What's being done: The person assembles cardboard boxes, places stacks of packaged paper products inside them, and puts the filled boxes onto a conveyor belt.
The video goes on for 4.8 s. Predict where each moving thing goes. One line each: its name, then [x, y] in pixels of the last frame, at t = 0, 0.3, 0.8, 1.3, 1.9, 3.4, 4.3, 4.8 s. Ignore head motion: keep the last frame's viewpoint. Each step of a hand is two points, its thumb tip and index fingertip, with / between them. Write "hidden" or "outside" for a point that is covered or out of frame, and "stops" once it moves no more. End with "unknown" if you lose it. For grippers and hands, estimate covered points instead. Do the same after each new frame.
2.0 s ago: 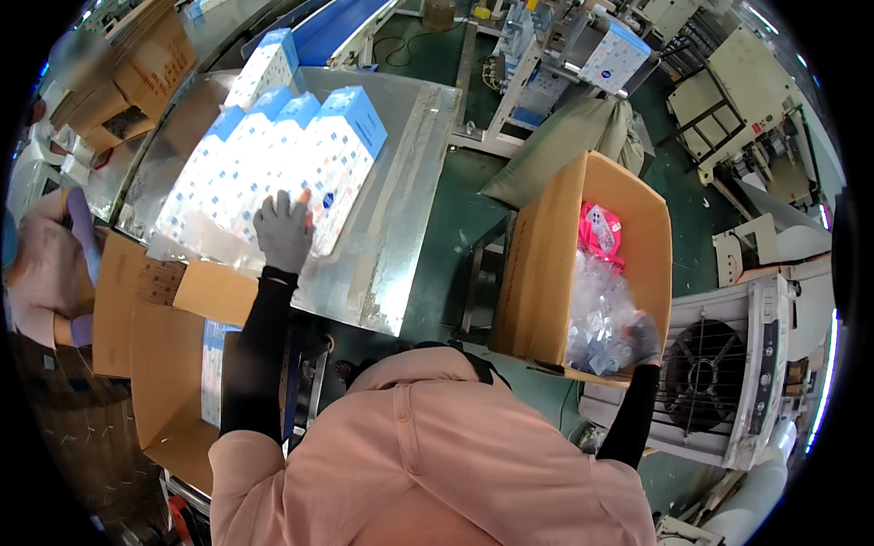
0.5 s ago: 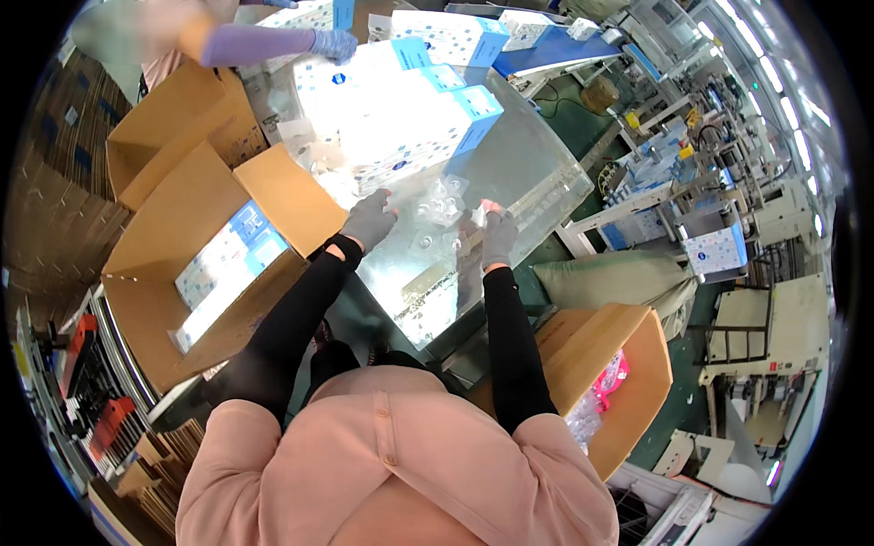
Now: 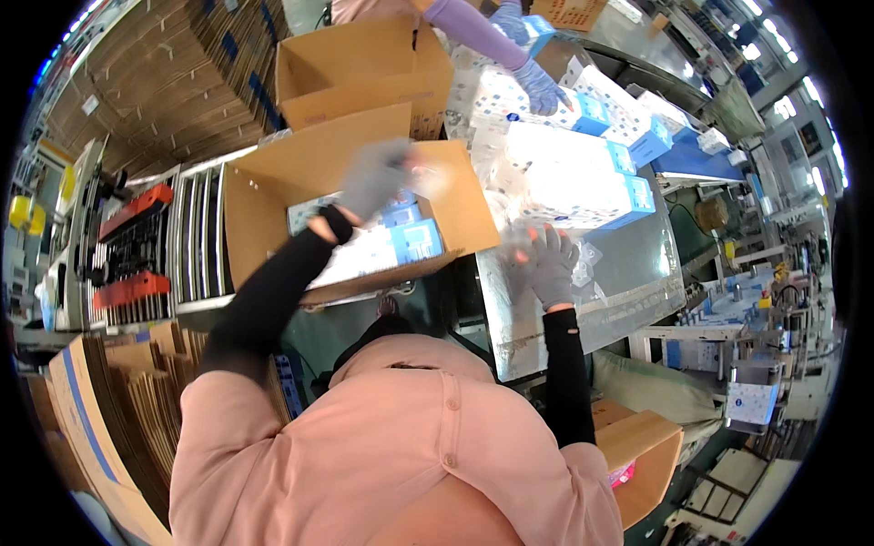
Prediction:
cardboard box: [348, 212] [348, 212] [348, 212] [348, 212] [348, 212] [176, 228] [97, 238] [72, 293]
cardboard box: [96, 437] [96, 437] [96, 437] [96, 437] [96, 437] [96, 437] [96, 437] [110, 459]
blue and white tissue pack: [567, 161] [567, 161] [551, 167] [514, 137] [334, 216] hidden hidden hidden
blue and white tissue pack: [580, 201] [580, 201] [556, 226] [605, 204] [552, 101] hidden hidden hidden
left hand: [418, 174]/[415, 174] [318, 220]/[317, 216] [567, 173]/[562, 134] [467, 107]/[473, 59] [296, 226]/[289, 182] [192, 228]/[176, 223] [137, 214]/[128, 219] [106, 375]/[91, 369]
right hand: [526, 254]/[536, 235] [556, 243]/[571, 218] [566, 228]/[573, 179] [593, 178]/[595, 158] [569, 95]/[529, 81] [280, 195]/[307, 162] [154, 204]/[164, 184] [333, 304]/[334, 292]

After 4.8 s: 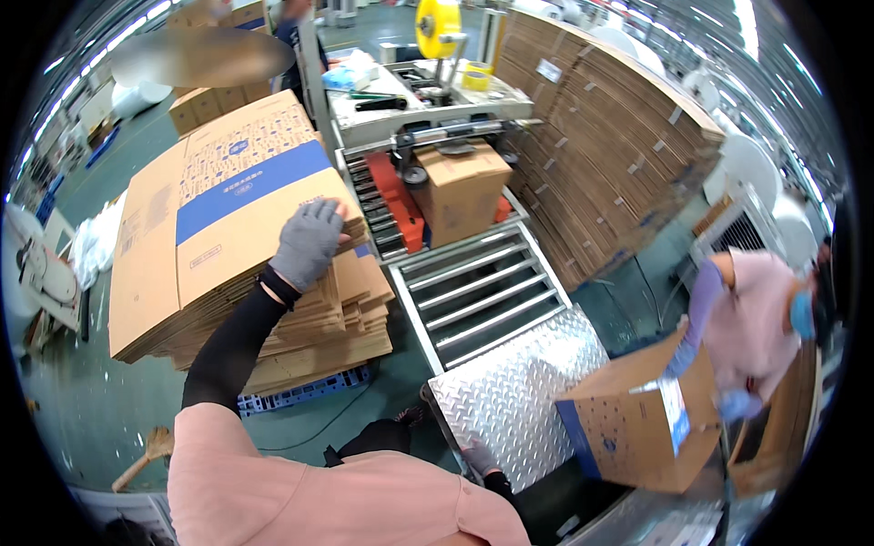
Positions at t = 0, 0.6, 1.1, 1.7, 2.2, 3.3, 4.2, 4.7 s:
cardboard box: [225, 218] [214, 215] [199, 217] [564, 470] [573, 464] [544, 492] [564, 438] [515, 400]
left hand: [341, 239]/[341, 211] [309, 236]/[311, 227] [222, 269]/[223, 271] [525, 442]/[541, 434] [580, 425]/[585, 398] [595, 517]/[603, 498] [542, 389]/[549, 365] [533, 367]/[536, 366]
right hand: [458, 449]/[467, 443] [477, 485]/[482, 479] [493, 500]/[515, 480] [638, 504]/[652, 497] [622, 514]/[652, 520] outside/[577, 540] [510, 454]/[535, 443] [567, 491]/[574, 491]

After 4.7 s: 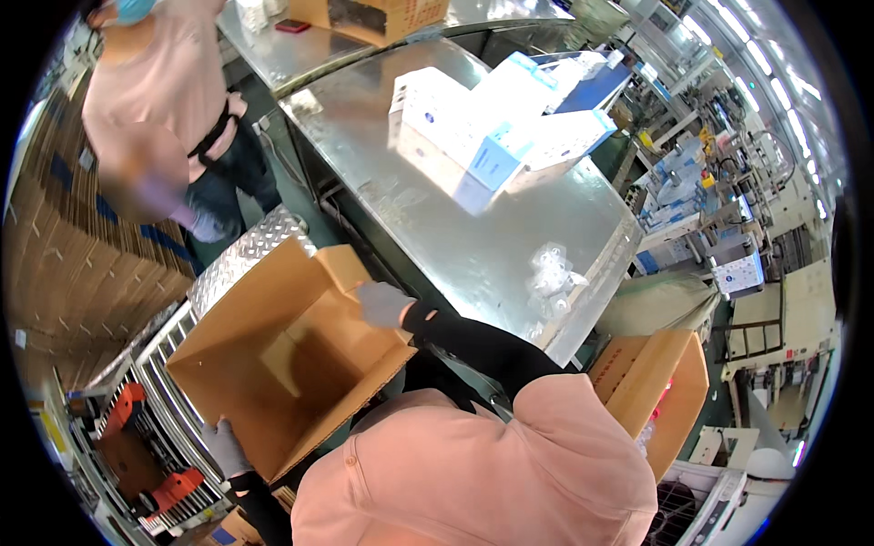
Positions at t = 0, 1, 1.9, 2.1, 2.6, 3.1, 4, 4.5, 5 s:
cardboard box: [287, 355] [349, 337] stops
blue and white tissue pack: [455, 130] [451, 187] [290, 307] [330, 374] [354, 373] [387, 331] hidden hidden hidden
blue and white tissue pack: [557, 141] [571, 136] [582, 137] [399, 162] [323, 343] [370, 302] hidden hidden hidden
blue and white tissue pack: [503, 98] [503, 98] [503, 98] [503, 98] [503, 98] [481, 112] [411, 285] [377, 377] [365, 369]
blue and white tissue pack: hidden [540, 122] [540, 122] [540, 122] [540, 122] [513, 154] [534, 147] [309, 323] [333, 305]
left hand: [226, 416]/[225, 406] [454, 199]/[464, 154] [283, 348]/[246, 306] [331, 387]/[315, 360] [325, 375]/[317, 365] [468, 154]/[458, 112] [356, 334]/[319, 291] [348, 336]/[337, 328] [322, 329]/[309, 321]
right hand: [362, 310]/[366, 290] [560, 144]/[560, 121] [611, 141]/[596, 127] [443, 189]/[416, 166] [357, 335]/[346, 318] [518, 194]/[535, 159] [544, 166]/[554, 152] [323, 320]/[307, 302] [504, 251]/[508, 236]

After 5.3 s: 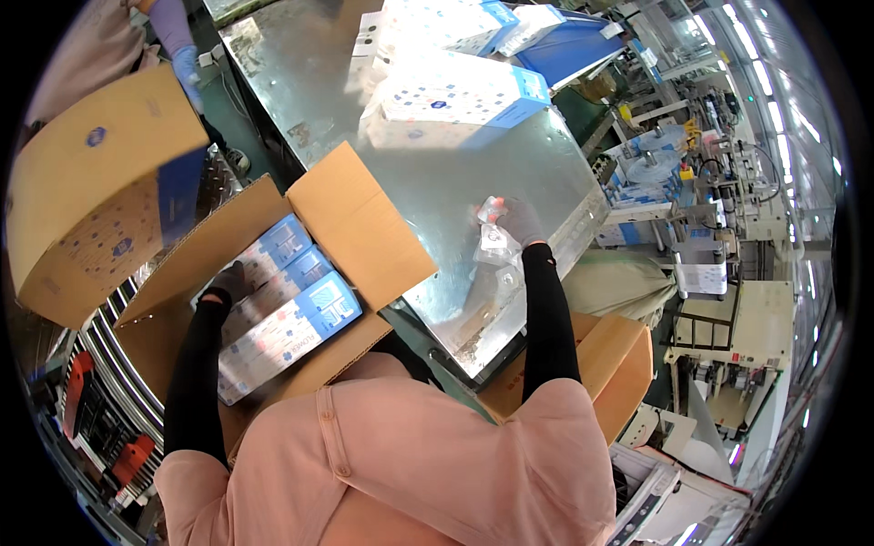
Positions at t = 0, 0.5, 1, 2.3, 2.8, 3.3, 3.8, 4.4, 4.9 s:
cardboard box: [273, 293] [273, 293] [273, 293] [273, 293] [233, 325] [158, 376] [144, 395] [79, 439] [100, 496]
blue and white tissue pack: [457, 98] [457, 98] [425, 110] [279, 345] [261, 368] hidden hidden hidden hidden
blue and white tissue pack: [530, 27] [530, 27] [517, 21] [321, 72] [216, 277] [216, 277] hidden hidden hidden
small clear plastic packet: [489, 210] [295, 229] hidden hidden hidden hidden hidden hidden hidden
left hand: [254, 290]/[239, 271] [235, 265]/[215, 253] [416, 132]/[420, 95] [271, 329]/[257, 306] [148, 379]/[144, 371] [146, 367]/[147, 374] [134, 372]/[124, 364] [81, 403]/[72, 410] [160, 525]/[146, 529]
right hand: [492, 220]/[494, 206] [321, 253]/[303, 210] [481, 61]/[477, 36] [378, 219]/[354, 164] [289, 221]/[291, 189] [226, 398]/[199, 352] [192, 320]/[188, 294] [93, 373]/[88, 342] [267, 339]/[265, 334]

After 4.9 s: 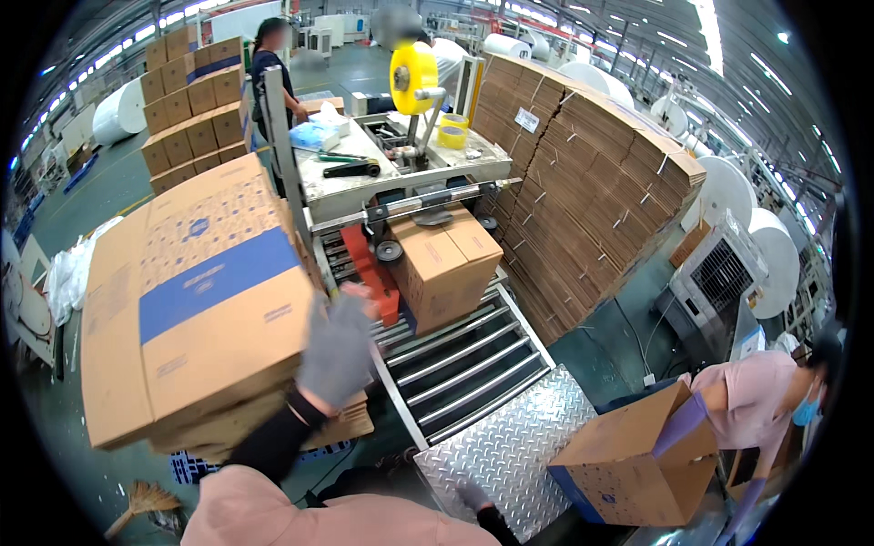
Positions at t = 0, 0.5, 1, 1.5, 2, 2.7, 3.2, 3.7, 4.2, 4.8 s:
cardboard box: [198, 293] [150, 316] [230, 444] outside [569, 536] outside [508, 475] [568, 515] [560, 532] [537, 513]
left hand: [367, 354]/[365, 319] [302, 352]/[313, 326] [371, 529]/[365, 529] [515, 509]/[523, 500] [573, 483]/[560, 458] outside [529, 433]/[526, 401] [464, 426]/[457, 448] [527, 476]/[536, 467] [531, 459]/[535, 456]
right hand: [449, 487]/[451, 485] [485, 530]/[485, 524] outside outside outside/[649, 544] outside [531, 540]/[562, 528] outside outside outside

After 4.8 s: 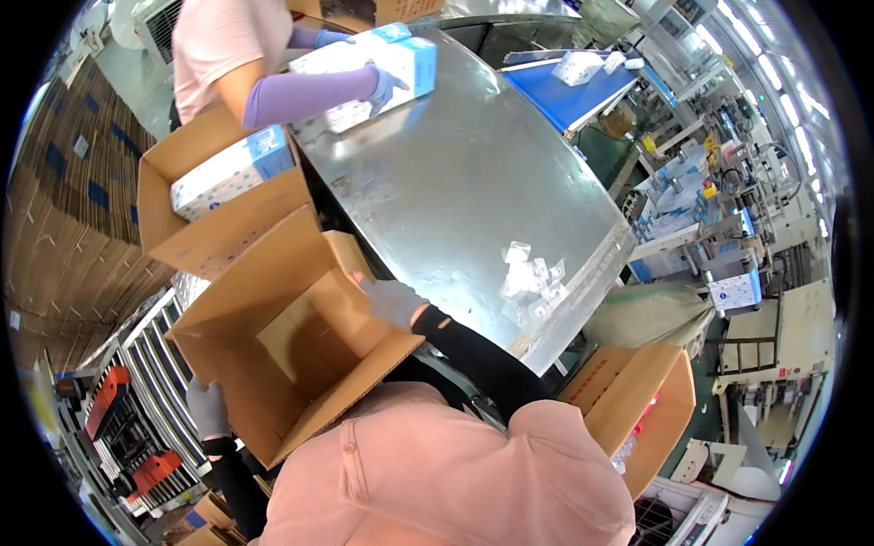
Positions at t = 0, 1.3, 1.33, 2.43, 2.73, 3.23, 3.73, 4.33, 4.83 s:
cardboard box: [294, 341] [303, 328] [303, 327] [288, 333] [314, 307] stops
blue and white tissue pack: [579, 67] [579, 67] [579, 67] [463, 94] [461, 115] [467, 118] [598, 100] [341, 346] [350, 330]
blue and white tissue pack: hidden [558, 47] [558, 47] [558, 47] [558, 47] [493, 84] [524, 112] [303, 281] [340, 278]
left hand: [209, 384]/[211, 371] [219, 351]/[214, 347] [219, 351]/[213, 348] [205, 336]/[163, 303] [340, 231]/[339, 148] [424, 178]/[437, 143] [425, 190]/[429, 140] [333, 374]/[315, 354] [318, 361]/[305, 337]
right hand: [373, 304]/[360, 278] [371, 288]/[388, 280] [381, 301]/[401, 297] [427, 145]/[445, 95] [445, 189]/[453, 146] [441, 111]/[452, 82] [513, 137]/[511, 143] [321, 315]/[305, 285] [423, 186]/[417, 160]

